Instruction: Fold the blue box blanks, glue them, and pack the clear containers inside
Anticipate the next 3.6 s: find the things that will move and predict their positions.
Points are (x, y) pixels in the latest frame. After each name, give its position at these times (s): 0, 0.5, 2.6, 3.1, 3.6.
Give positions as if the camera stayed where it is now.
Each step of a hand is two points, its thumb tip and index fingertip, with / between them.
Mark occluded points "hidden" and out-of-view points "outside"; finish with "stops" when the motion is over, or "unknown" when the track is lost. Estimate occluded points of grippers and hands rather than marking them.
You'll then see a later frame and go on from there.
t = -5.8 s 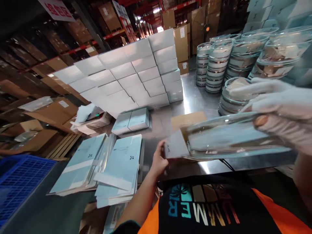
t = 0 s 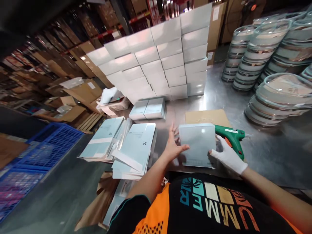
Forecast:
light blue box: (197, 144) (180, 105) stops
light blue box: (137, 146) (137, 146) (212, 150) (219, 149) (200, 142)
left hand: (191, 149)/(178, 126) (175, 110)/(169, 104) (187, 154)/(198, 135) (203, 151)/(187, 125) (182, 152)/(171, 129)
right hand: (207, 148)/(211, 132) (204, 152)/(202, 149) unknown

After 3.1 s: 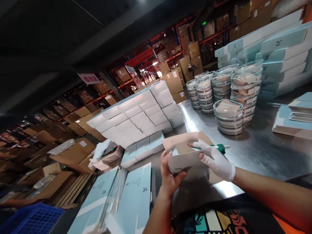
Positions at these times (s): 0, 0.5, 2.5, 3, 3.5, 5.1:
green hot glue gun: (219, 149) (219, 149) (217, 145) (212, 136) (210, 158) (210, 158)
light blue box: (188, 164) (177, 163) (179, 164) (182, 167) (188, 166) (153, 131)
left hand: (186, 171)/(170, 154) (168, 177)/(157, 161) (175, 163)/(168, 156) (168, 162)/(164, 155) unknown
right hand: (197, 155)/(186, 147) (185, 152)/(183, 148) (208, 148)/(208, 150) (206, 141)/(206, 144) (198, 142)/(192, 140) (229, 112)/(230, 112)

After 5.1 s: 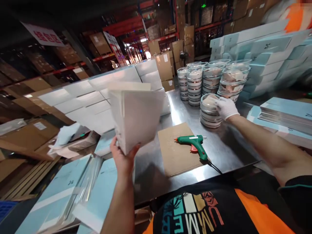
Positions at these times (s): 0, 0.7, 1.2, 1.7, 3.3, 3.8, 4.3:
green hot glue gun: (194, 143) (194, 143) (194, 143) hidden (180, 145) (192, 136) (189, 144)
light blue box: (136, 117) (171, 146) (175, 143) (174, 150) (171, 155) (169, 153) (168, 155)
left hand: (139, 143)/(116, 135) (170, 161)/(158, 146) (175, 166)/(157, 141) (166, 159)/(161, 145) (168, 153)/(160, 147) (165, 153)/(158, 147) (157, 154)/(155, 148)

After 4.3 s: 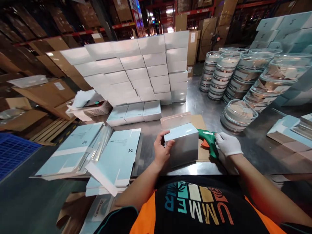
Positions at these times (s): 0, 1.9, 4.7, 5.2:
light blue box: (182, 143) (165, 108) (178, 104) (178, 104)
light blue box: (118, 156) (118, 156) (189, 137) (183, 157)
left hand: (173, 140)/(169, 133) (105, 147)/(113, 146) (182, 148)/(179, 148) (165, 155)/(176, 152)

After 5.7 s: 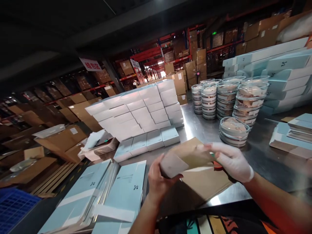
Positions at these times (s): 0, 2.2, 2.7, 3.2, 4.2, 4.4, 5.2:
green hot glue gun: (214, 156) hidden (210, 158) (221, 158) stops
light blue box: (188, 162) (181, 166) (182, 170) (187, 170) (168, 151) (166, 130) (210, 136)
clear round container: (234, 127) (234, 127) (234, 127) (234, 127) (234, 127) (233, 131) (265, 122)
left hand: (179, 173)/(165, 156) (179, 164)/(171, 155) (164, 161)/(162, 154) (175, 168)/(169, 159) (159, 154)/(151, 137) (160, 148)/(161, 144) (196, 149)/(194, 146)

